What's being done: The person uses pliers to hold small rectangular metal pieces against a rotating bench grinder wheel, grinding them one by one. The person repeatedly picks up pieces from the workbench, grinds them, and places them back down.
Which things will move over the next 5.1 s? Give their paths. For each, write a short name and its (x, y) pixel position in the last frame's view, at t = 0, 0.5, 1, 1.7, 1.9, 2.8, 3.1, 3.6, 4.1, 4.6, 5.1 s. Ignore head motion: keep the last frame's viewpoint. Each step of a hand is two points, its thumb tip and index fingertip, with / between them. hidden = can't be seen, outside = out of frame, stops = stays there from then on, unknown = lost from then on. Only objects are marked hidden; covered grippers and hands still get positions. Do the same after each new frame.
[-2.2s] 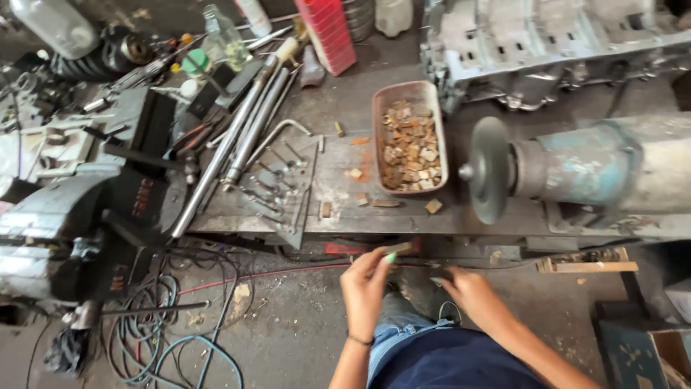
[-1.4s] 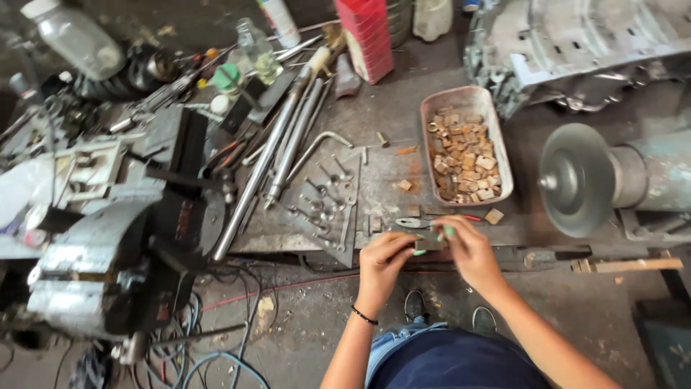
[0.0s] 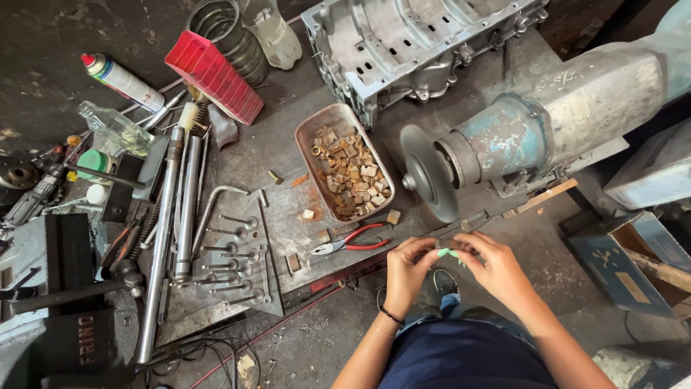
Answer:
narrow rectangular metal strip: (446, 244) (450, 231) (450, 225) (448, 223) (448, 224) (452, 231) (452, 230) (447, 230) (449, 241) (451, 229) (449, 226)
left hand: (442, 251)/(437, 241) (448, 237)/(441, 236) (447, 232)/(441, 230) (444, 230)/(437, 228) (445, 230)/(437, 230) (464, 244)/(460, 237) (463, 241)/(461, 233) (456, 240)/(453, 231) (441, 253)/(437, 237) (455, 240)/(444, 232) (450, 237)/(440, 230)
right hand: (457, 253)/(453, 241) (462, 233)/(458, 229) (459, 227)/(457, 221) (455, 225)/(454, 222) (455, 224)/(455, 223) (460, 237)/(453, 231) (460, 233)/(453, 226) (453, 234)/(447, 227) (458, 248)/(456, 234) (461, 234)/(459, 224) (459, 233)/(458, 221)

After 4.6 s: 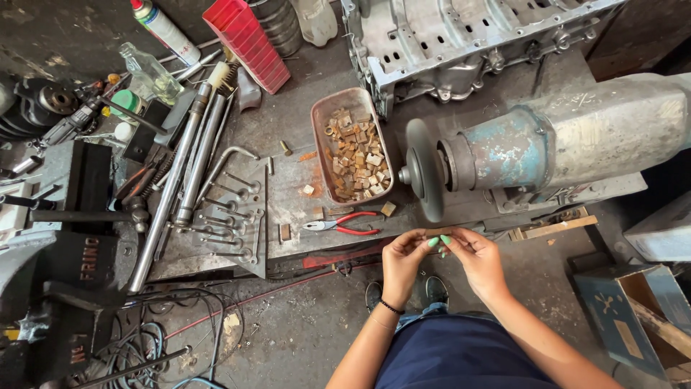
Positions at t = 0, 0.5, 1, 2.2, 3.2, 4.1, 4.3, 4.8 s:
left hand: (436, 241)/(428, 232) (431, 238)/(424, 229) (429, 231)/(423, 224) (429, 232)/(422, 224) (430, 234)/(423, 226) (445, 233)/(438, 228) (443, 228)/(436, 224) (440, 226)/(434, 223)
right hand: (445, 238)/(445, 228) (443, 236)/(445, 225) (442, 230)/(445, 222) (440, 232)/(442, 222) (437, 234)/(439, 226) (452, 231)/(454, 222) (452, 226)/(454, 219) (450, 223)/(451, 216)

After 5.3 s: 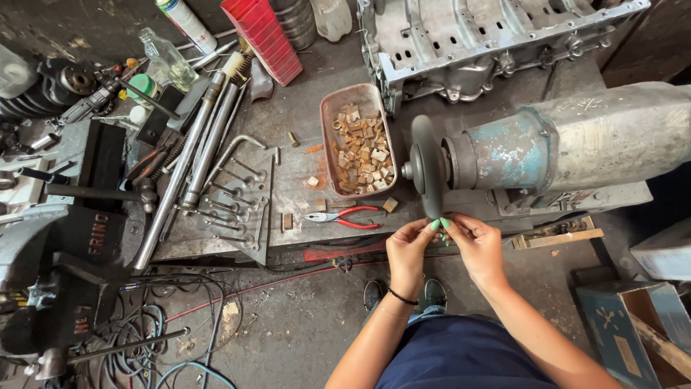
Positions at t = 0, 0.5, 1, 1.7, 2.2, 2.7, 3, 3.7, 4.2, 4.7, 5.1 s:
narrow rectangular metal strip: (437, 218) (433, 230) (430, 221) (411, 229) (434, 241) (434, 229) (435, 224) (439, 218) (437, 226) (442, 219) (442, 217)
left hand: (436, 223)/(432, 220) (430, 242)/(422, 233) (426, 229)/(427, 224) (403, 234)/(407, 227) (431, 255)/(425, 232) (427, 236)/(424, 227) (435, 234)/(429, 225) (429, 244)/(422, 237) (429, 247)/(420, 237) (422, 243)/(415, 233) (420, 243)/(414, 234)
right hand: (444, 220)/(447, 214) (440, 237)/(444, 229) (437, 226)/(439, 223) (432, 244)/(432, 246) (431, 250)/(435, 234) (441, 235)/(443, 223) (443, 227)/(445, 219) (443, 222)/(443, 217) (446, 232)/(447, 225) (445, 225)/(445, 221) (445, 222)/(444, 221)

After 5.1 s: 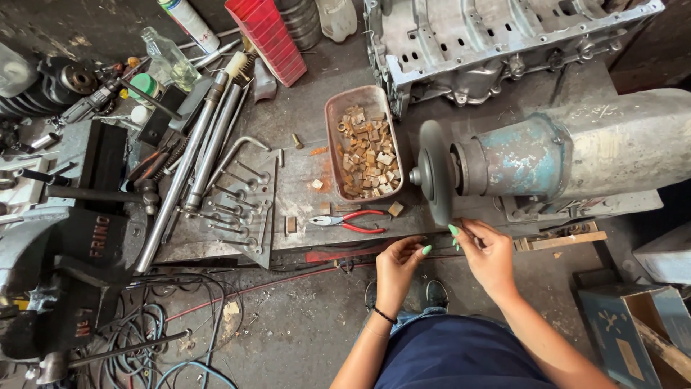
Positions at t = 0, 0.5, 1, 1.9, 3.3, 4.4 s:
narrow rectangular metal strip: (451, 223) (445, 231) (442, 228) (442, 224) (439, 225) (439, 233)
left hand: (428, 248)/(421, 238) (436, 251)/(428, 238) (432, 235)/(431, 228) (436, 230)/(434, 225) (433, 232)/(432, 226) (433, 243)/(434, 232)
right hand: (454, 228)/(454, 226) (452, 237)/(453, 233) (448, 234)/(448, 229) (450, 229)/(452, 224) (445, 232)/(447, 227) (444, 240)/(445, 234)

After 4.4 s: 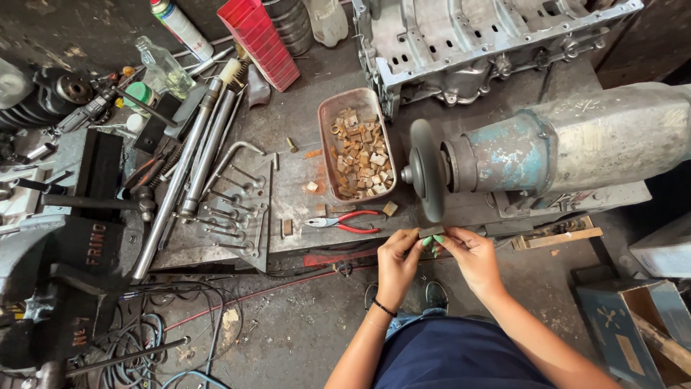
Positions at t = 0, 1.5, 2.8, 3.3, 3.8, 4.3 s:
narrow rectangular metal strip: (431, 231) (285, 265) (270, 229) stops
rusty square metal piece: (312, 186) (312, 186) (275, 214) (290, 235) (280, 228) (273, 234)
left hand: (425, 240)/(425, 230) (276, 276)/(271, 266) (237, 256)/(231, 240) (271, 244)/(270, 232) (265, 232)/(268, 218) (253, 243)/(258, 227)
right hand: (436, 238)/(437, 232) (288, 268)/(280, 260) (263, 216)/(261, 203) (281, 245)/(280, 229) (348, 236)/(335, 220) (348, 232)/(335, 219)

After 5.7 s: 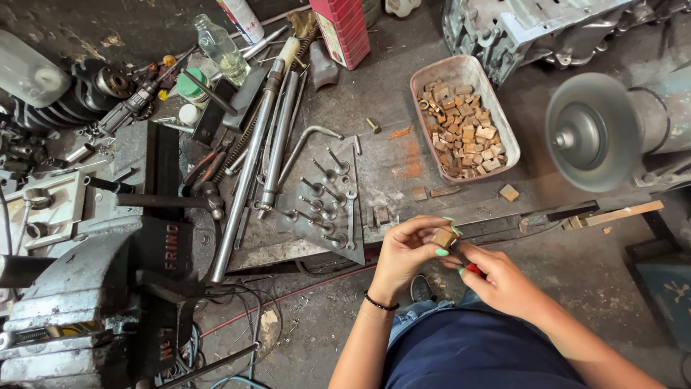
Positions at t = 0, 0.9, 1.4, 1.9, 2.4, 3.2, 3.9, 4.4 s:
red-handled pliers: (462, 257) (491, 253) (483, 243) (480, 238) (541, 254) (614, 255) (627, 236) (628, 233)
rusty square metal piece: (444, 238) (486, 229) (476, 220) (461, 208) (520, 218) (583, 218) (589, 198) (593, 195)
left hand: (448, 250)/(444, 221) (488, 261)/(481, 200) (495, 244)/(474, 256) (488, 225)/(500, 221) (554, 243)/(559, 246) (650, 285)/(605, 275) (651, 262)/(623, 256) (654, 259)/(628, 255)
right hand: (460, 271)/(448, 260) (483, 258)/(486, 272) (480, 263)/(471, 261) (459, 279)/(458, 254) (506, 312)/(484, 275) (581, 301)/(567, 265) (607, 286)/(580, 266) (612, 285)/(588, 269)

